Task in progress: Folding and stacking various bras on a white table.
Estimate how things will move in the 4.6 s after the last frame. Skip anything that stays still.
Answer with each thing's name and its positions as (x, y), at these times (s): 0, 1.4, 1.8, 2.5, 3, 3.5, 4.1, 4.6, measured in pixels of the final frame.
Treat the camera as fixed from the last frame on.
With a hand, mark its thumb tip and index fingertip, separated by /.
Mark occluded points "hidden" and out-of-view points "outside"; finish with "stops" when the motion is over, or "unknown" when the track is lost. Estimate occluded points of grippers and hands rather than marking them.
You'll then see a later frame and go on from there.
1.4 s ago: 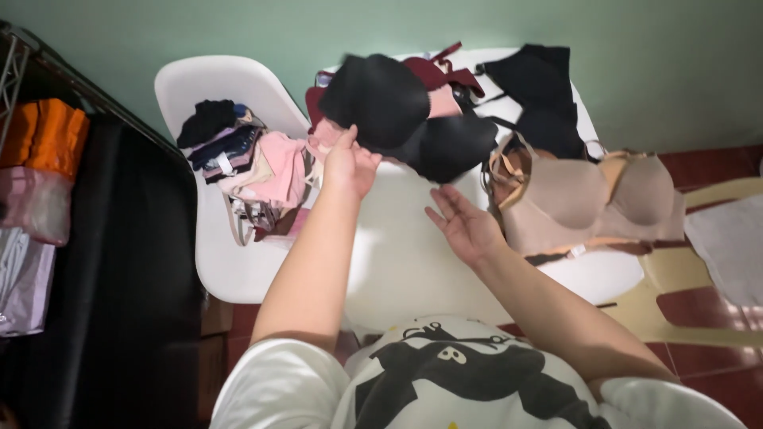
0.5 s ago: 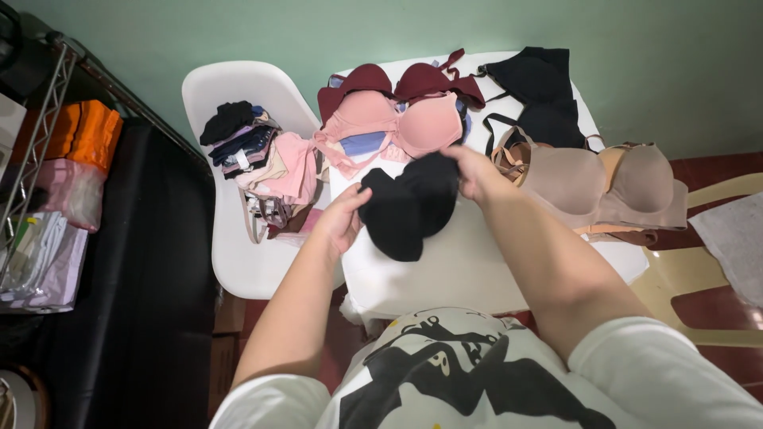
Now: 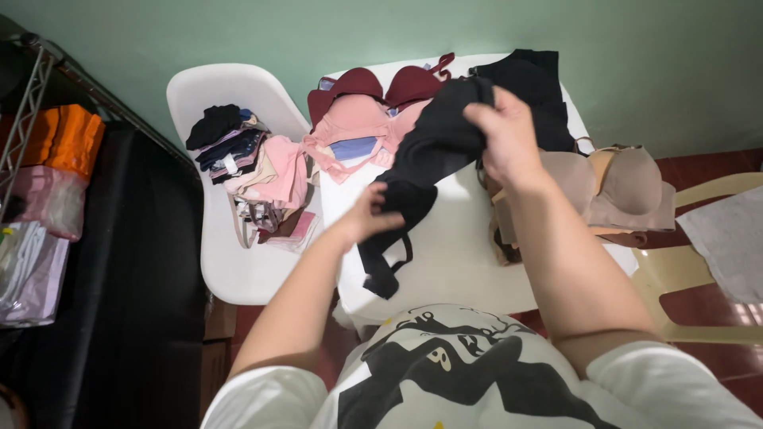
black padded bra: (420, 167) (386, 238) (388, 244) (411, 247) stops
left hand: (397, 215)/(385, 187) (334, 199)/(334, 192) (343, 204)/(349, 200) (390, 180)/(399, 174) (381, 166)/(389, 164) (394, 167)/(399, 166) stops
right hand: (472, 109)/(470, 99) (422, 219)/(424, 201) (422, 191)/(430, 188) (400, 197)/(403, 179) (428, 162)/(419, 160) (408, 175)/(405, 179) (410, 181)/(411, 180) (415, 194)/(412, 188)

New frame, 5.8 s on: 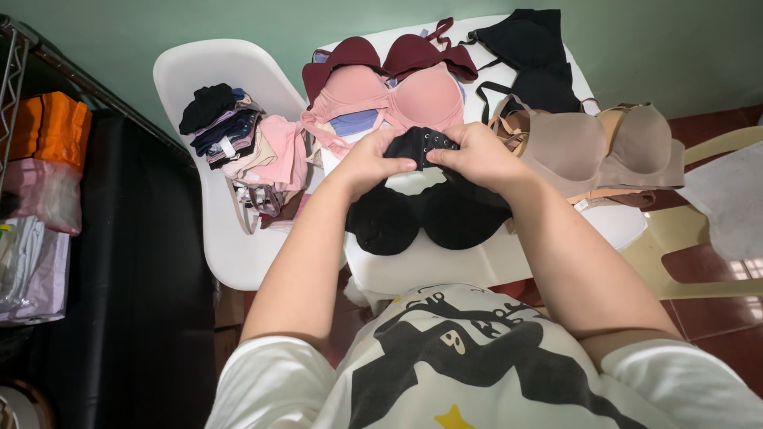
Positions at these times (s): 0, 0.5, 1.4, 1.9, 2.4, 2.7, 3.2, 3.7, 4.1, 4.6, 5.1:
black padded bra: (421, 212) (428, 209) (443, 173) (444, 168) (442, 185) (442, 185) (430, 176) (440, 156) (441, 140) (442, 135) (387, 155)
left hand: (414, 165)/(416, 141) (417, 154)/(422, 139) (357, 193)/(358, 180) (372, 192)/(381, 166) (376, 190)/(381, 164) (366, 174)/(364, 161) (452, 193)/(438, 200) (467, 151)/(476, 160) (468, 129)/(473, 131) (463, 132)/(466, 134) (385, 172)/(398, 161)
right hand: (431, 159)/(429, 154) (433, 167)/(435, 167) (545, 156)/(548, 156) (533, 233)/(538, 220) (493, 240)/(511, 213) (516, 217)/(520, 217) (515, 175)/(509, 181) (563, 158)/(547, 164) (565, 173)/(559, 169) (471, 173)/(464, 181) (498, 180)/(487, 186)

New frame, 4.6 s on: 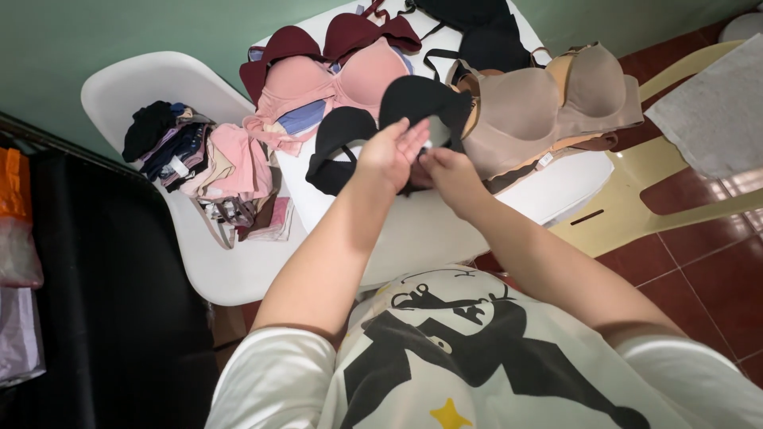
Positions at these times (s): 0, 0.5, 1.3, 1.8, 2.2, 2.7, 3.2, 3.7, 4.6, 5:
black padded bra: (381, 131) (332, 162) (329, 179) (328, 188) (323, 187) (328, 192) (326, 192) (326, 196) (344, 206) (338, 201)
left hand: (403, 123)/(409, 124) (332, 180)/(344, 166) (344, 201)/(329, 194) (332, 218)/(300, 209) (393, 191)/(379, 163) (392, 206)/(385, 180) (377, 199)/(378, 191) (361, 232)/(384, 200) (344, 209)/(349, 189) (327, 212)/(327, 194)
right hand: (417, 165)/(412, 174) (447, 166)/(438, 173) (402, 110)/(404, 96) (447, 52)/(436, 38) (436, 48)/(438, 13) (494, 45)/(488, 53) (443, 109)/(442, 112) (416, 140)/(412, 137) (372, 180)/(372, 175) (354, 185)/(348, 178)

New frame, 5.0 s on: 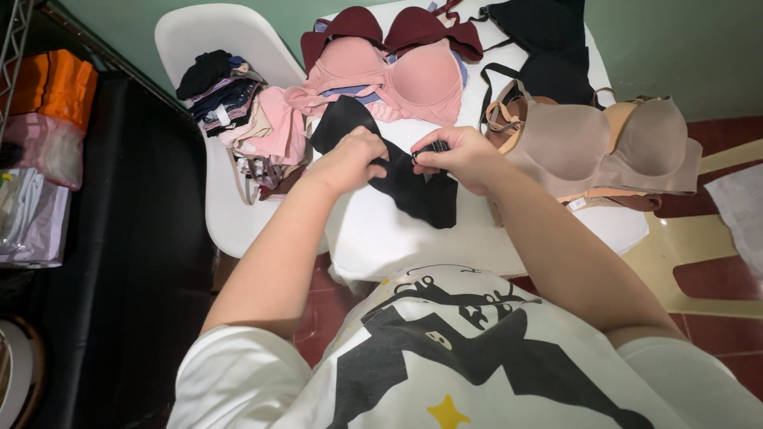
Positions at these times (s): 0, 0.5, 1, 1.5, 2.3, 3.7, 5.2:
black padded bra: (396, 170) (392, 159) (394, 158) (391, 155) (389, 149) (381, 139) (401, 172)
left hand: (380, 179)/(386, 162) (387, 176)/(383, 167) (390, 177)/(380, 167) (388, 180)/(385, 167) (394, 181)/(390, 166) (391, 177)/(390, 168) (354, 156)/(347, 166)
right hand: (419, 158)/(413, 150) (400, 162)/(397, 155) (403, 161)/(400, 156) (404, 159)/(402, 157) (400, 168)/(398, 162) (405, 165)/(404, 161) (425, 155)/(426, 155)

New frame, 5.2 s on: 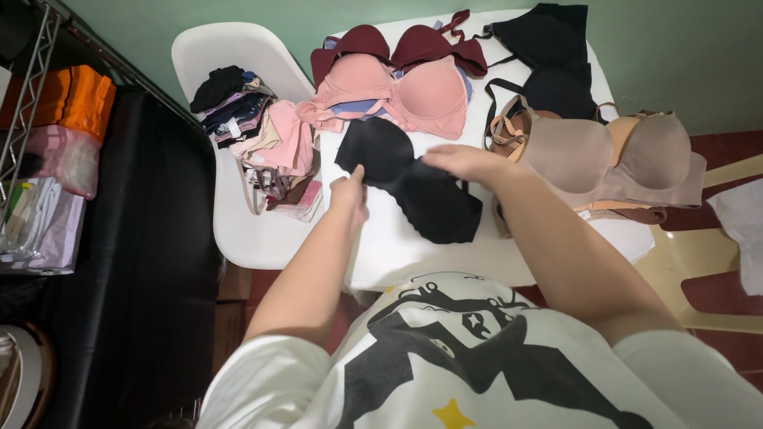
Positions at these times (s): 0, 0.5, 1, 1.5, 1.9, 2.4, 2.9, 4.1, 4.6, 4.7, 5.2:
black padded bra: (408, 181) (382, 171) (392, 158) (373, 133) (361, 134) (368, 140) (376, 135) (366, 129) (435, 77) (464, 57) outside
left hand: (361, 165)/(354, 175) (349, 143)/(369, 136) (341, 115)/(370, 117) (299, 115)/(324, 102) (296, 122)/(323, 109) (300, 130)/(328, 118) (325, 116)/(342, 108) (299, 124)/(308, 132) (319, 97)/(315, 107) (339, 79)/(333, 89) (487, 51)/(495, 31)
right hand: (431, 164)/(432, 164) (418, 160)/(411, 138) (431, 150)/(423, 138) (463, 117)/(454, 113) (464, 120)/(450, 109) (492, 110)/(494, 84) (451, 121)/(443, 118) (421, 191)/(434, 158) (524, 117)/(522, 107) (561, 86)/(558, 83) outside

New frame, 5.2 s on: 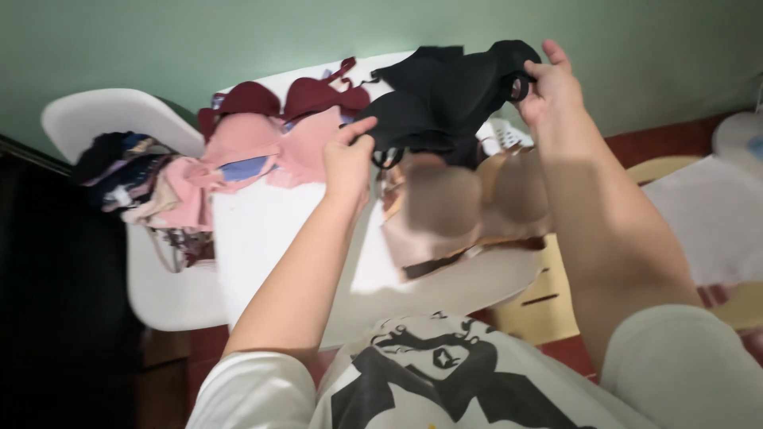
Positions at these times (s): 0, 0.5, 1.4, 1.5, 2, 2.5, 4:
black padded bra: (444, 105) (474, 39) (485, 42) (485, 45) (473, 74) (449, 107) (449, 107)
pink padded bra: (280, 145) (280, 145) (280, 145) (280, 145) (280, 145) (280, 145) (354, 223)
left hand: (368, 140)/(373, 120) (464, 147)/(462, 120) (475, 131)/(442, 95) (474, 135)/(438, 91) (462, 152)/(432, 107) (335, 185)/(333, 180) (291, 177)/(284, 175)
right hand: (531, 65)/(547, 42) (486, 34)/(493, 12) (469, 68)/(481, 64) (463, 85)/(477, 91) (478, 89)/(486, 80) (374, 148)/(382, 132) (443, 179)/(419, 187)

